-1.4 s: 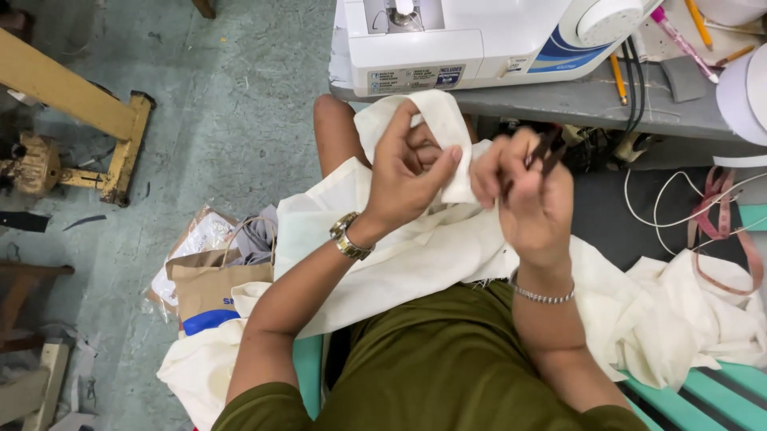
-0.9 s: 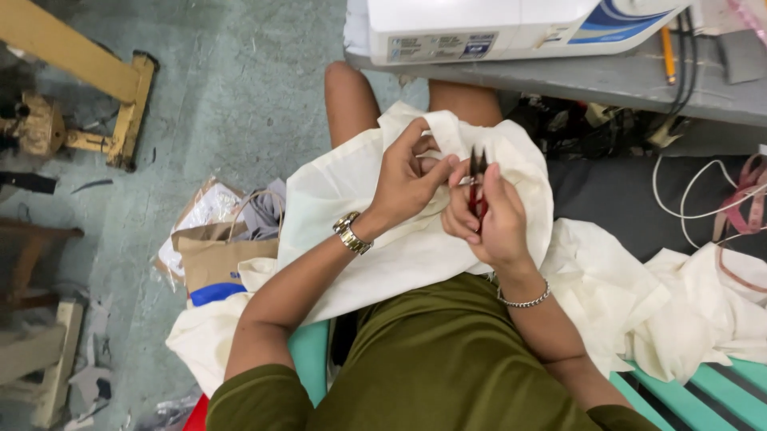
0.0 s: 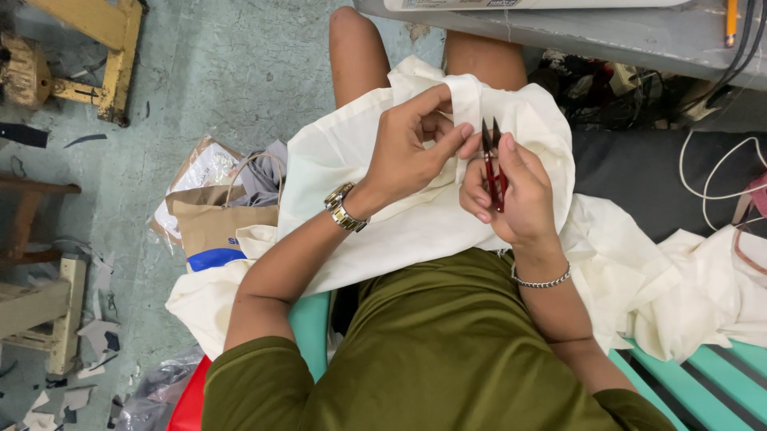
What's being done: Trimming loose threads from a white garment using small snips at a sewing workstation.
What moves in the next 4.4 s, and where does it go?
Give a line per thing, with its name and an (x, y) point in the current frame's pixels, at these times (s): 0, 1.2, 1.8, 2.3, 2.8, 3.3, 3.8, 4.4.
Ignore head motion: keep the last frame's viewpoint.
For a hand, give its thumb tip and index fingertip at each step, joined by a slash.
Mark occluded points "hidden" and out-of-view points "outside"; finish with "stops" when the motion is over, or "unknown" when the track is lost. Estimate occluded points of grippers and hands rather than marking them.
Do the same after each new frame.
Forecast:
left hand: (467, 126)/(469, 98) (469, 133)/(464, 129) (469, 129)/(466, 126) (464, 129)/(462, 127) (467, 135)/(471, 128) (471, 141)/(485, 127) (473, 129)/(486, 130) (476, 132)/(483, 130)
right hand: (512, 135)/(464, 148) (501, 148)/(456, 158) (498, 151)/(454, 147) (496, 151)/(454, 149) (491, 149)/(456, 155) (499, 144)/(468, 164) (503, 141)/(456, 163) (501, 141)/(470, 177)

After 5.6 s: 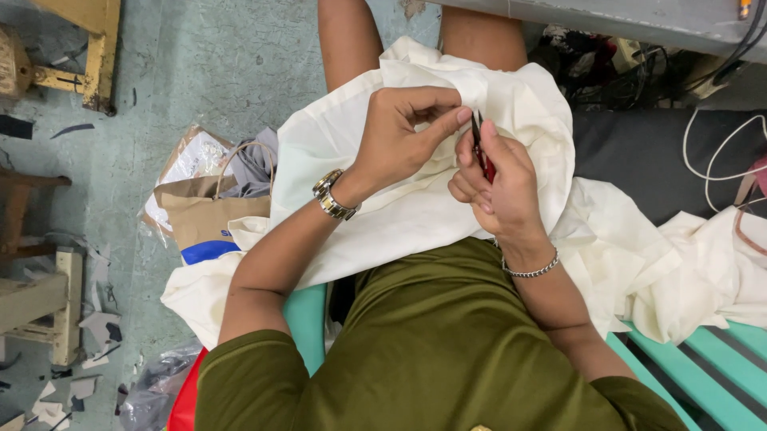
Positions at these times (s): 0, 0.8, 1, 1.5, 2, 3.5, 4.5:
red-handled thread snips: (482, 150) (484, 149) (481, 143) (484, 149) (481, 143) (479, 145) (513, 131)
right hand: (493, 120)/(463, 161) (491, 121)/(469, 158) (489, 121)/(470, 160) (496, 118)/(466, 157) (489, 121)/(470, 161) (487, 120)/(464, 158) (496, 118)/(482, 126)

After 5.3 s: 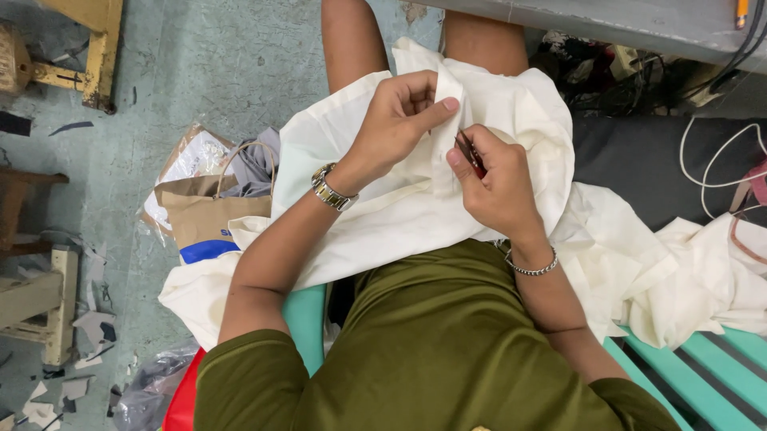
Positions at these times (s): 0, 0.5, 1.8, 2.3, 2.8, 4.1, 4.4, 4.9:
red-handled thread snips: (472, 156) (490, 141) (478, 155) (479, 156) (486, 153) (481, 144) stops
left hand: (460, 99)/(446, 114) (468, 108)/(440, 121) (464, 118)/(464, 124) (462, 130)/(471, 132) (471, 118)/(476, 123) (468, 120)/(466, 123) stops
right hand: (449, 149)/(466, 165) (490, 138)/(468, 159) (489, 128)/(446, 144) (492, 127)/(453, 154) (498, 124)/(454, 151) (494, 123)/(466, 158) (492, 125)/(471, 162) (492, 123)/(473, 160)

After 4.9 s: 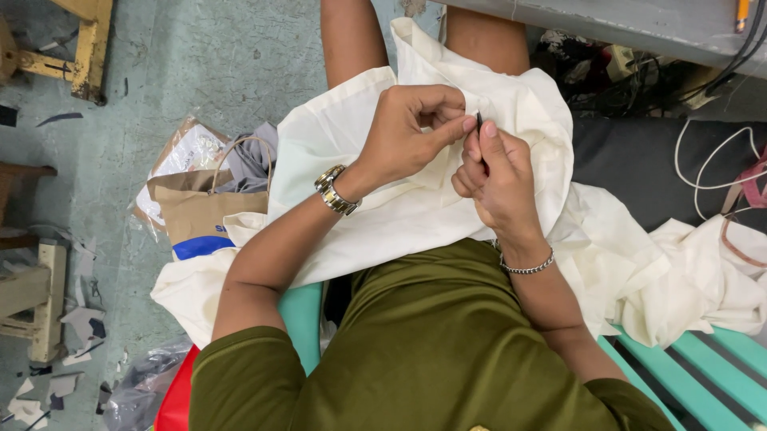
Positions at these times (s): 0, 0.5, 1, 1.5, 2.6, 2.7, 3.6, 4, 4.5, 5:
red-handled thread snips: (483, 146) (484, 146) (482, 140) (486, 145) (485, 145) (485, 145) (486, 141) (522, 128) (511, 128) (454, 163)
left hand: (470, 118)/(469, 117) (468, 120)/(474, 111) (467, 119)/(471, 111) (465, 121)/(478, 107) (464, 120)/(478, 105) (463, 120)/(478, 103) (468, 123)/(480, 111) (465, 131)/(468, 124) (475, 131)/(476, 133) (436, 108)/(440, 110)
right hand: (495, 122)/(476, 159) (498, 117)/(468, 154) (492, 118)/(473, 155) (498, 117)/(472, 154) (500, 116)/(472, 152) (499, 115)/(471, 152) (498, 118)/(478, 157) (503, 114)/(495, 117) (497, 119)/(482, 129) (431, 163)/(441, 163)

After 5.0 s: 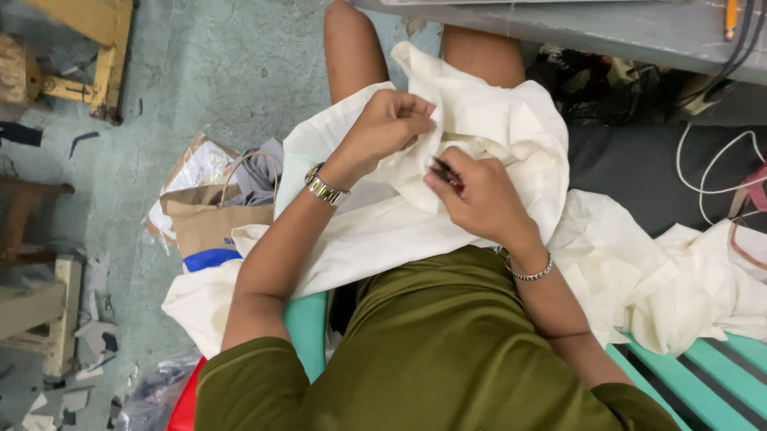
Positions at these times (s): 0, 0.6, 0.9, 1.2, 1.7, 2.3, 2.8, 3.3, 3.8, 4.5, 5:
white garment: (422, 188) (448, 163) (458, 163) (467, 159) (432, 157) (419, 160) (418, 161) (423, 162) (453, 182) (428, 178) (420, 173)
red-handled thread snips: (449, 176) (449, 178) (449, 191) (455, 193) (423, 195) (422, 215) (430, 222) (434, 220) (468, 248) hidden hidden
left hand: (431, 125)/(435, 127) (443, 115)/(446, 117) (460, 121)/(466, 130) (476, 129)/(484, 138) (457, 114)/(445, 129) (446, 111)/(434, 127) (445, 112)/(433, 130) (449, 114)/(443, 128) (533, 81)/(527, 84) (460, 147)/(461, 147) (446, 139)/(450, 138)
right hand: (428, 177)/(437, 176) (436, 183)/(446, 178) (430, 201)/(447, 204) (433, 202)/(447, 210) (429, 201)/(428, 201) (420, 221)/(435, 218) (428, 231)/(446, 226) (425, 227)/(444, 230) (448, 252)/(432, 267) (738, 427)/(646, 380) (706, 391)/(628, 355)

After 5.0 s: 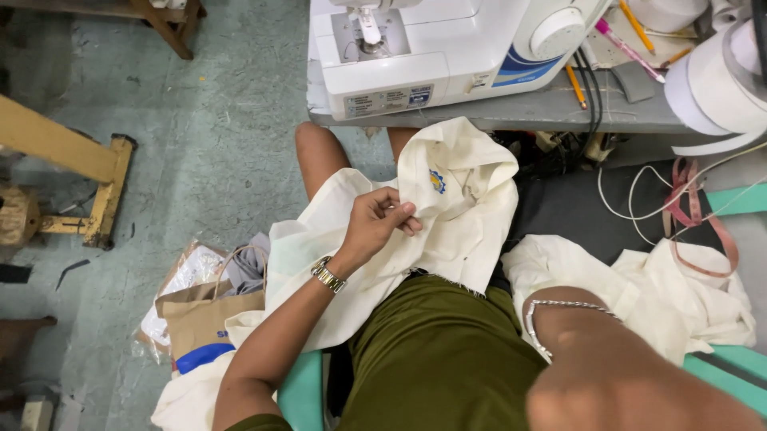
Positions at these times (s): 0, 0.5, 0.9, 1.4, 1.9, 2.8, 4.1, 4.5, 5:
left hand: (411, 206)/(415, 206) (399, 197)/(402, 181) (406, 205)/(405, 193) (407, 208)/(410, 197) (405, 208)/(409, 199) stops
right hand: (592, 316)/(560, 323) (434, 209)/(404, 226) (438, 208)/(408, 235) (431, 209)/(400, 234) (423, 212)/(394, 231) (422, 213)/(394, 230) (423, 208)/(392, 235) (420, 206)/(402, 241) (418, 207)/(411, 243)

